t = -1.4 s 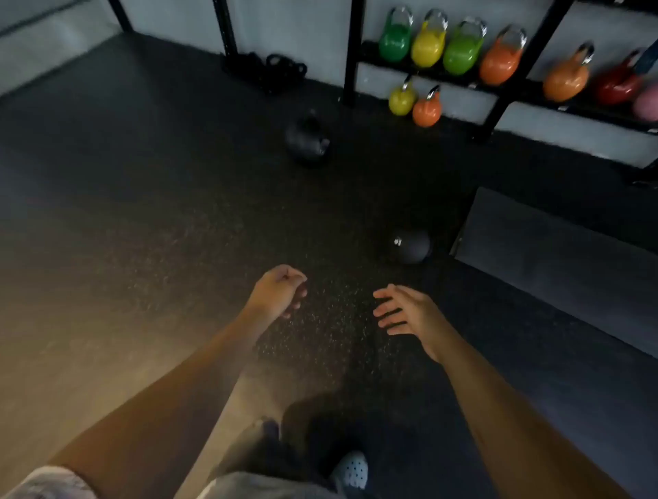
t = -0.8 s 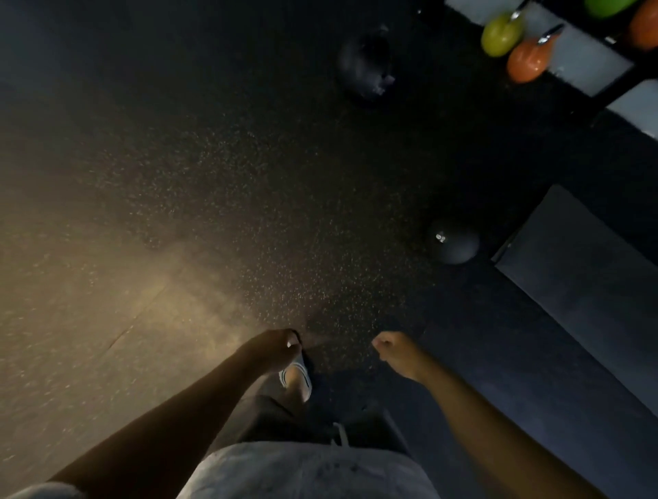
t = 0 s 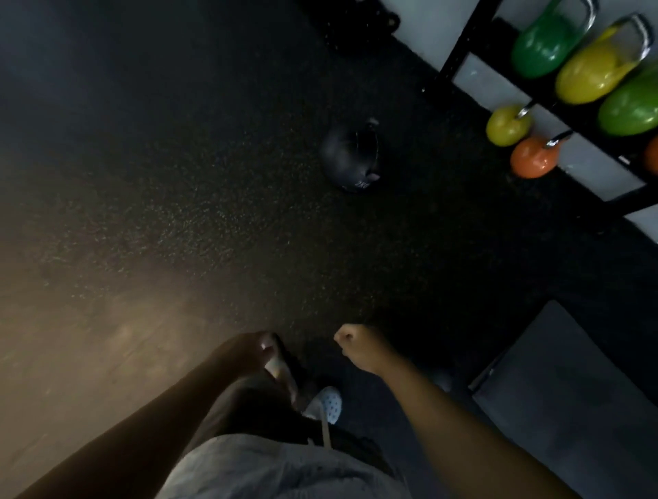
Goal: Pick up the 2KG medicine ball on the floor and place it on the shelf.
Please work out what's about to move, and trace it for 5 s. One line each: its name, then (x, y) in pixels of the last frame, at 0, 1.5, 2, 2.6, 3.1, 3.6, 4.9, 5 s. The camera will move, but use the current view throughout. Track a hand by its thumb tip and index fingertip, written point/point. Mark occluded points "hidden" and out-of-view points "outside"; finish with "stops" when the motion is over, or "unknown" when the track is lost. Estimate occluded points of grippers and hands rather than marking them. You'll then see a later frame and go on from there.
black 2KG medicine ball with purple tabs: (351, 156) (351, 162) (388, 102) outside outside outside outside outside
right hand: (339, 336)/(335, 343) (383, 141)/(380, 157) (428, 74)/(422, 91) outside outside unknown

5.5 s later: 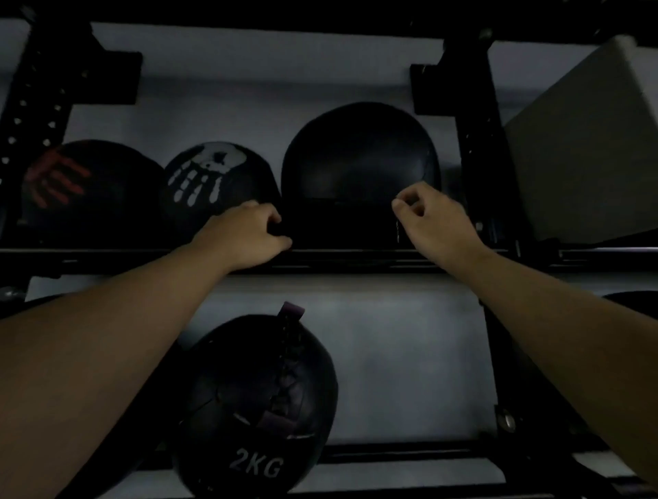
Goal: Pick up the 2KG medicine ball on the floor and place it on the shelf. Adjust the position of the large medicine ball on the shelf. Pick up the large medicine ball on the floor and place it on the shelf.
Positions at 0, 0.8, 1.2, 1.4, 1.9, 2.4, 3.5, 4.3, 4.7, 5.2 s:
large black stitched medicine ball: (360, 177) (365, 185) (367, 184) (371, 177) (405, 153) (481, 240) (463, 386) (505, 415) (484, 462) (484, 462)
left hand: (298, 233)/(284, 213) (362, 133)/(319, 129) (347, 132)/(309, 133) (343, 136)/(308, 133) (328, 87)/(302, 106) (372, 176)/(320, 198) (410, 329)/(388, 307) (503, 456)/(502, 417) outside unknown
right hand: (397, 197)/(399, 200) (430, 140)/(431, 144) (432, 139)/(423, 152) (442, 136)/(431, 146) (530, 107)/(490, 122) (649, 175)/(578, 187) (494, 322)/(480, 304) (530, 423)/(522, 389) unknown

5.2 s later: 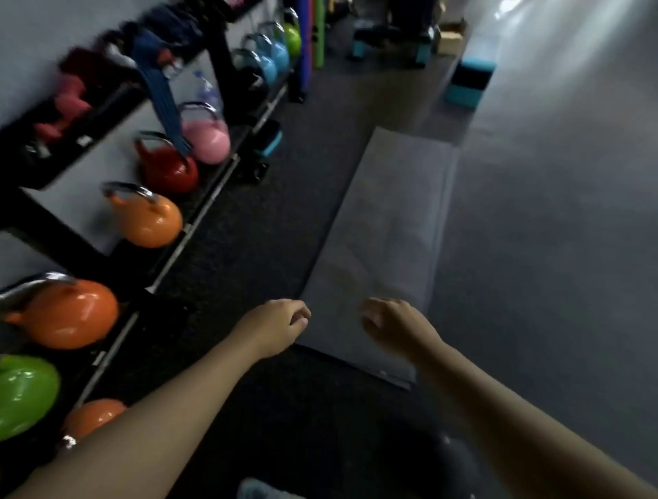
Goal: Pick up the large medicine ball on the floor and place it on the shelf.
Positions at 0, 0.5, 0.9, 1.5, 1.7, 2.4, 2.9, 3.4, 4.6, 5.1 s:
small black rubber slam ball: (437, 463) (437, 463) (437, 463) (446, 463) (461, 433) outside hidden hidden hidden hidden
left hand: (316, 323)/(318, 322) (421, 463)/(420, 464) (425, 453)/(419, 453) (429, 424)/(444, 441) (436, 393)/(454, 412) unknown
right hand: (377, 325)/(373, 328) (482, 458)/(475, 458) (480, 492)/(476, 498) (491, 467)/(478, 466) (517, 432)/(500, 430) outside unknown

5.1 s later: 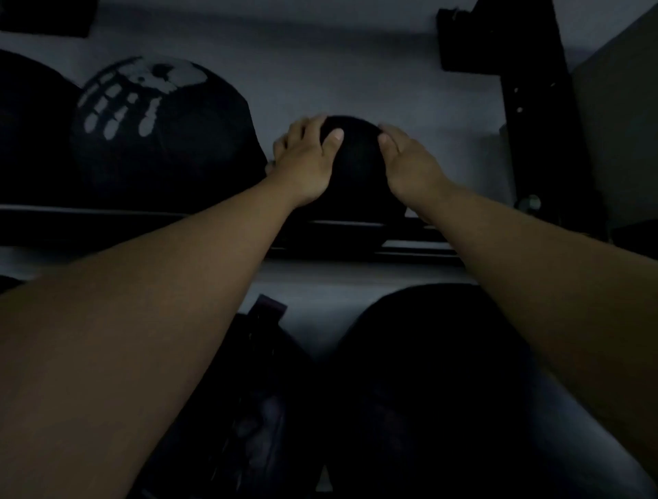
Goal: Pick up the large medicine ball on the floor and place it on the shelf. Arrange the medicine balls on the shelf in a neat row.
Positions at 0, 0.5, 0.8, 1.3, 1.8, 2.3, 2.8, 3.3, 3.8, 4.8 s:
black 2KG medicine ball with purple tabs: (242, 412) (242, 412) (242, 412) (242, 412) (242, 412) (242, 412) (242, 412) (219, 425) (242, 419) (232, 415)
large black stitched medicine ball: (452, 396) (452, 396) (449, 411) (451, 406) (448, 410) (461, 409) (455, 413) (470, 403) stops
left hand: (338, 129)/(323, 114) (389, 268)/(362, 226) (475, 356)/(402, 309) (476, 343)/(408, 312) (485, 367)/(411, 311) (475, 345)/(402, 311) (469, 349)/(395, 312) (217, 337)/(201, 316) (147, 353)/(145, 327) (144, 312)/(117, 338)
right hand: (384, 136)/(381, 127) (473, 250)/(458, 227) (576, 338)/(544, 302) (566, 337)/(541, 301) (555, 343)/(536, 292) (535, 315)/(512, 282) (542, 320)/(516, 289) (291, 354)/(300, 323) (197, 363)/(253, 314) (205, 317)/(214, 294)

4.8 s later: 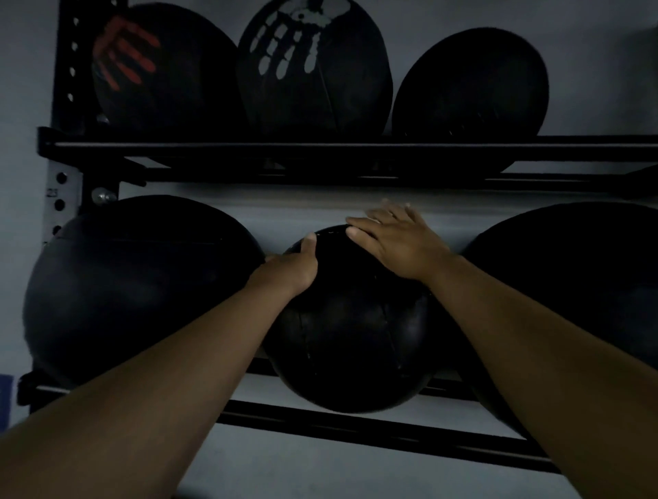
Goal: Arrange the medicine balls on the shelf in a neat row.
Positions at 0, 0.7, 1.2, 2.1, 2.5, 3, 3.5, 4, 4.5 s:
black 2KG medicine ball with purple tabs: (350, 319) (345, 320) (347, 319) (345, 315) (350, 320) (361, 326) (364, 323) (369, 318) (351, 284)
left hand: (310, 228)/(279, 250) (320, 228)/(277, 252) (359, 250)/(328, 233) (346, 232)/(318, 215) (343, 254)/(326, 232) (341, 242)/(337, 228) (330, 256)/(327, 230) (318, 257)/(316, 236) (83, 208)/(86, 196)
right hand: (354, 232)/(350, 217) (359, 254)/(360, 225) (380, 245)/(384, 226) (374, 245)/(385, 226) (383, 243)/(401, 245) (404, 259)/(404, 243) (398, 261)/(399, 242) (393, 259)/(396, 240) (135, 212)/(174, 195)

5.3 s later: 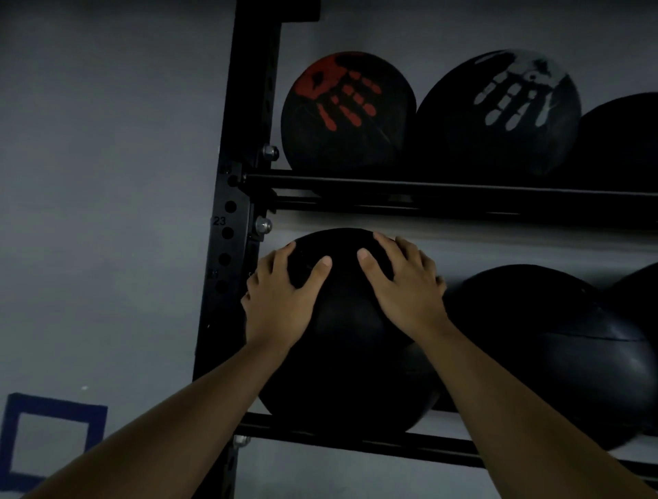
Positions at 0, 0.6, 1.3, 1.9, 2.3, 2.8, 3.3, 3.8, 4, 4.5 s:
small black rubber slam ball: (620, 144) (620, 144) (620, 144) (602, 146) (586, 145) (577, 150) (638, 108) stops
left hand: (325, 257)/(295, 241) (446, 223)/(452, 225) outside/(653, 94) outside/(627, 94) outside/(624, 92) (654, 88)/(614, 70) (474, 72)/(462, 72) (497, 77)/(468, 64) (473, 70)/(452, 59) (330, 43)/(322, 34)
right hand: (365, 251)/(375, 231) (486, 247)/(474, 230) outside outside outside outside/(653, 95) (522, 63)/(512, 52) (527, 67)/(514, 50) (517, 58)/(514, 44) (357, 45)/(364, 30)

